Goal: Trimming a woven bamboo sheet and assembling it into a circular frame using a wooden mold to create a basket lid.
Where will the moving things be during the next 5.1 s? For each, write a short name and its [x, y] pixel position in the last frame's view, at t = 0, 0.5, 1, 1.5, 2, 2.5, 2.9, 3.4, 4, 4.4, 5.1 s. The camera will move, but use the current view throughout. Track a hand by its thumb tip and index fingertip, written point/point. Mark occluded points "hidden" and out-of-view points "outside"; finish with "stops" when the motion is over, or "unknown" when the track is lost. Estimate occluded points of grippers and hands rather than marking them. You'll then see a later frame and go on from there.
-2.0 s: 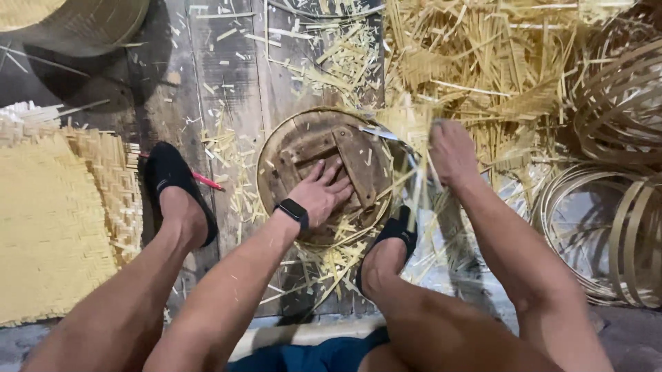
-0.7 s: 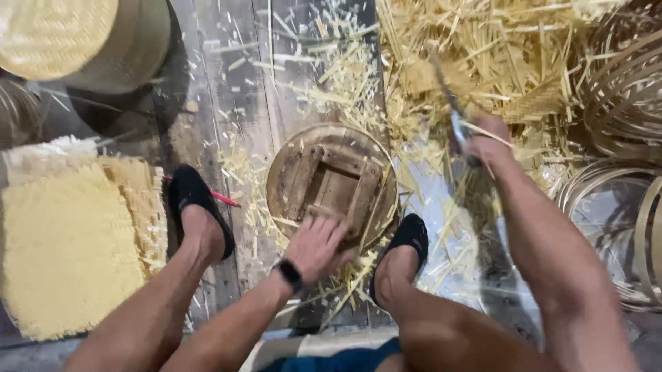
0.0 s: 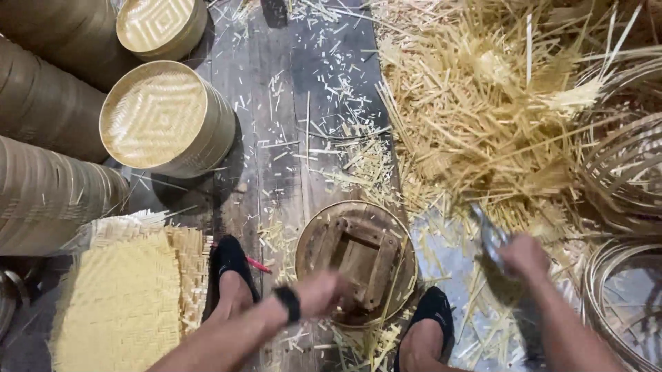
grey-handled metal scissors: [491, 238] [492, 259] stops
round wooden mold: [356, 262] [356, 262] [356, 262] [365, 270] [362, 263] [366, 254] [365, 249] [350, 235] [419, 271] [406, 251] [404, 278]
round woven bamboo lid: [356, 262] [366, 271] [364, 275] [365, 271] [362, 263] [365, 255] [365, 250] [350, 235] [362, 238] [301, 206] [363, 231]
left hand: [341, 296]/[355, 301] [408, 224]/[402, 218] [411, 237]/[398, 228] [347, 213]/[332, 221] [321, 223]/[310, 233] [311, 261]/[311, 268] [356, 306]/[354, 310] [330, 277]/[321, 273] [337, 248]/[326, 221] [218, 198]/[224, 199] [393, 250]/[373, 223]
right hand: [488, 246]/[505, 250] [420, 269]/[425, 266] [419, 274]/[423, 278] [455, 269]/[458, 273] [420, 282]/[425, 280] [428, 259]/[425, 256] [416, 278]/[423, 281] [363, 232]/[372, 216] [457, 253]/[429, 247] [448, 251]/[431, 245] [429, 293]/[431, 292]

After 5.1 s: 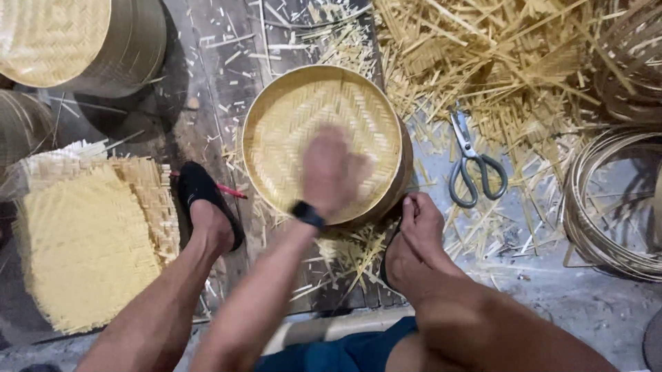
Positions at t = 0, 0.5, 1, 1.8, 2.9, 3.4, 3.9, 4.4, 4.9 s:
round woven bamboo lid: [323, 145] [322, 137] outside [26, 51] stops
square woven bamboo sheet: [88, 246] [88, 246] [88, 246] [88, 246] [282, 115] [351, 159] [344, 151] [365, 138] [328, 153]
left hand: [366, 160]/[341, 130] [340, 220]/[351, 192] [90, 56]/[97, 46] [160, 132]/[93, 101] [290, 234]/[292, 207] [290, 175]/[288, 170] [287, 174]/[277, 171] [318, 208]/[318, 203] [287, 173]/[251, 147]
right hand: [407, 199]/[409, 197] [407, 194]/[410, 192] [417, 185]/[420, 180] [426, 191]/[427, 186] [453, 153]/[420, 158] [407, 159]/[414, 149] [341, 204]/[338, 170] [340, 203]/[336, 171] [347, 198]/[348, 161]

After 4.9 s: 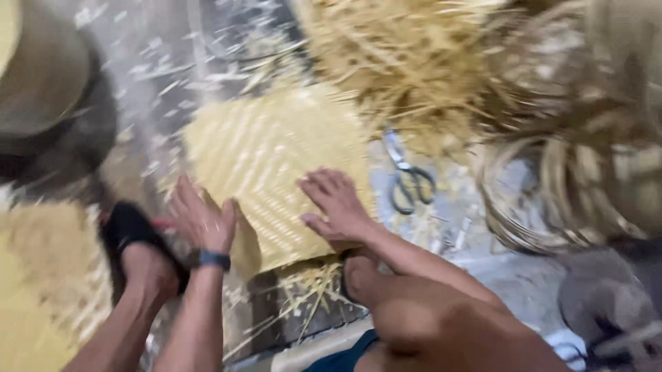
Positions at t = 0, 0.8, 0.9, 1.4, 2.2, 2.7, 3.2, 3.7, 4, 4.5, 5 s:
thin bamboo hoop: hidden outside outside outside [371, 180] [348, 177] [315, 141] [322, 160] [291, 152] [288, 163] [290, 158]
left hand: [236, 200]/[193, 176] [297, 232]/[299, 184] [290, 224]/[295, 185] [390, 171]/[371, 101] [208, 138]/[225, 175] [201, 139]/[212, 176] [188, 143]/[213, 148] [200, 166]/[216, 201] [177, 176]/[199, 167] [222, 190]/[213, 190] [226, 181]/[215, 179]
right hand: [304, 217]/[301, 180] outside outside outside [556, 91]/[515, 127] [513, 105]/[496, 143] [427, 122]/[412, 117] [424, 94]/[426, 127] [377, 115]/[377, 116] [353, 143]/[350, 123] [350, 136]/[357, 127]

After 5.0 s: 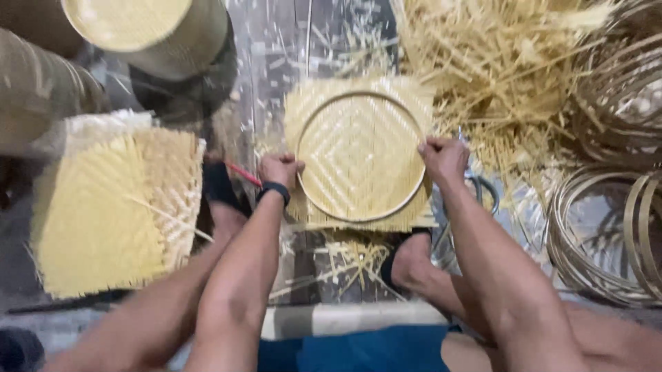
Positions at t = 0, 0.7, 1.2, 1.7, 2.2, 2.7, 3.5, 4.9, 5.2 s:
square woven bamboo sheet: [360, 153] [360, 153] [360, 153] [367, 168] [367, 166] [364, 175] [359, 181] [342, 153] [354, 171]
thin bamboo hoop: [361, 156] [368, 167] [362, 175] [369, 178] [370, 174] [366, 178] [358, 184] [342, 155] [353, 173]
left hand: [302, 166]/[293, 163] [307, 165]/[305, 165] [301, 175]/[294, 174] [362, 111]/[362, 111] [368, 113]/[362, 101] [366, 113]/[357, 126] [337, 117]/[332, 123] [261, 123]/[265, 129] [288, 148]/[293, 165]
right hand: [421, 146]/[429, 139] [428, 153]/[434, 147] [424, 162]/[430, 156] [351, 222]/[342, 202] [351, 221]/[347, 202] [376, 119]/[372, 123] [409, 128]/[403, 148] [501, 101]/[518, 121] [430, 160]/[432, 177]

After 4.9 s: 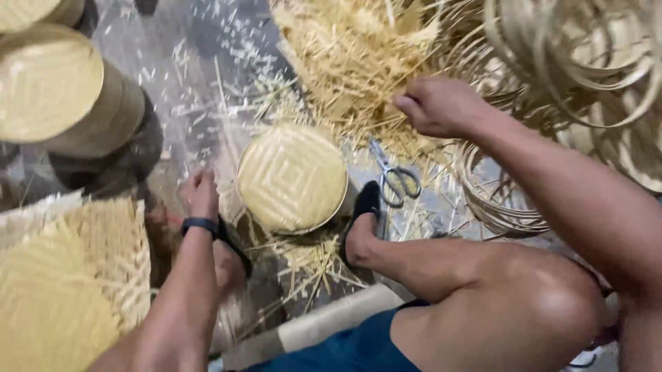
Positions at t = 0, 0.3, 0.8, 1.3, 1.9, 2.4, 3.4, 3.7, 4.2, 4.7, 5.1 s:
grey-handled metal scissors: [392, 174] [392, 174] [392, 174] [401, 189] [381, 196] [358, 177] [357, 177] [347, 172] [345, 172] [340, 170] [339, 169]
round wooden mold: hidden hidden [310, 190] [309, 197] [301, 199] [301, 200] [301, 209] [298, 207] [301, 211] [299, 214] [298, 218]
square woven bamboo sheet: [292, 178] [307, 191] [306, 193] [310, 196] [302, 197] [302, 197] [302, 207] [298, 205] [301, 209] stops
thin bamboo hoop: [293, 180] [307, 193] [306, 195] [310, 196] [301, 199] [301, 200] [302, 207] [298, 205] [301, 209] stops
left hand: [208, 171]/[214, 175] [241, 187]/[250, 201] [189, 182]/[228, 178] [325, 185]/[277, 179] [337, 211]/[323, 179] [333, 219]/[325, 182] [314, 243]/[332, 206] [337, 221]/[304, 197] [332, 241]/[309, 204] [317, 246]/[310, 210] [305, 252]/[315, 219]
right hand: [395, 104]/[416, 116] [367, 164]/[374, 178] [387, 139]/[362, 152] [406, 207]/[416, 191] [382, 209]/[395, 195] [362, 191]/[378, 174] [367, 180]/[375, 171] [358, 190]/[375, 169] [348, 188]/[367, 172] [357, 183]/[363, 165] [349, 179]/[359, 160]

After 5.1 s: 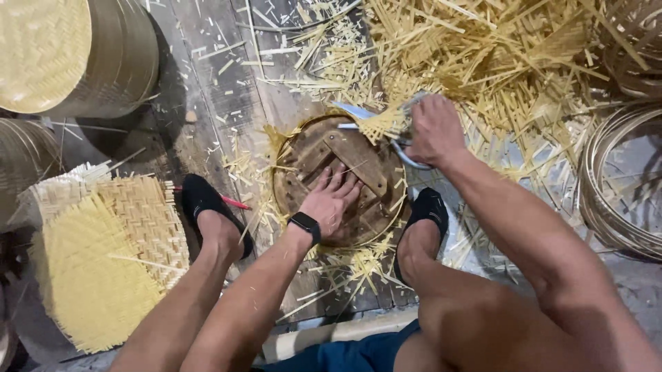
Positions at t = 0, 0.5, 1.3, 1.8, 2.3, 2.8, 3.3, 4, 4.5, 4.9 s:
grey-handled metal scissors: [393, 126] [387, 123] [407, 134] [407, 141] [398, 130] [386, 123] [389, 124] [418, 126] [474, 91] [574, 181]
left hand: [343, 221]/[358, 184] [377, 196]/[340, 150] [359, 228]/[365, 175] [397, 188]/[344, 167] [391, 195]/[346, 163] [382, 219]/[353, 171] [353, 221]/[356, 184] [336, 223]/[356, 201] [331, 225]/[351, 209] [336, 235]/[347, 213]
right hand: [406, 137]/[424, 111] [411, 137]/[423, 125] [418, 145]/[432, 124] [409, 157]/[433, 131] [426, 136]/[430, 116] [420, 117]/[430, 123] [425, 113]/[427, 107] [453, 125]/[453, 128] [467, 91]/[476, 97] [545, 191]/[584, 192]

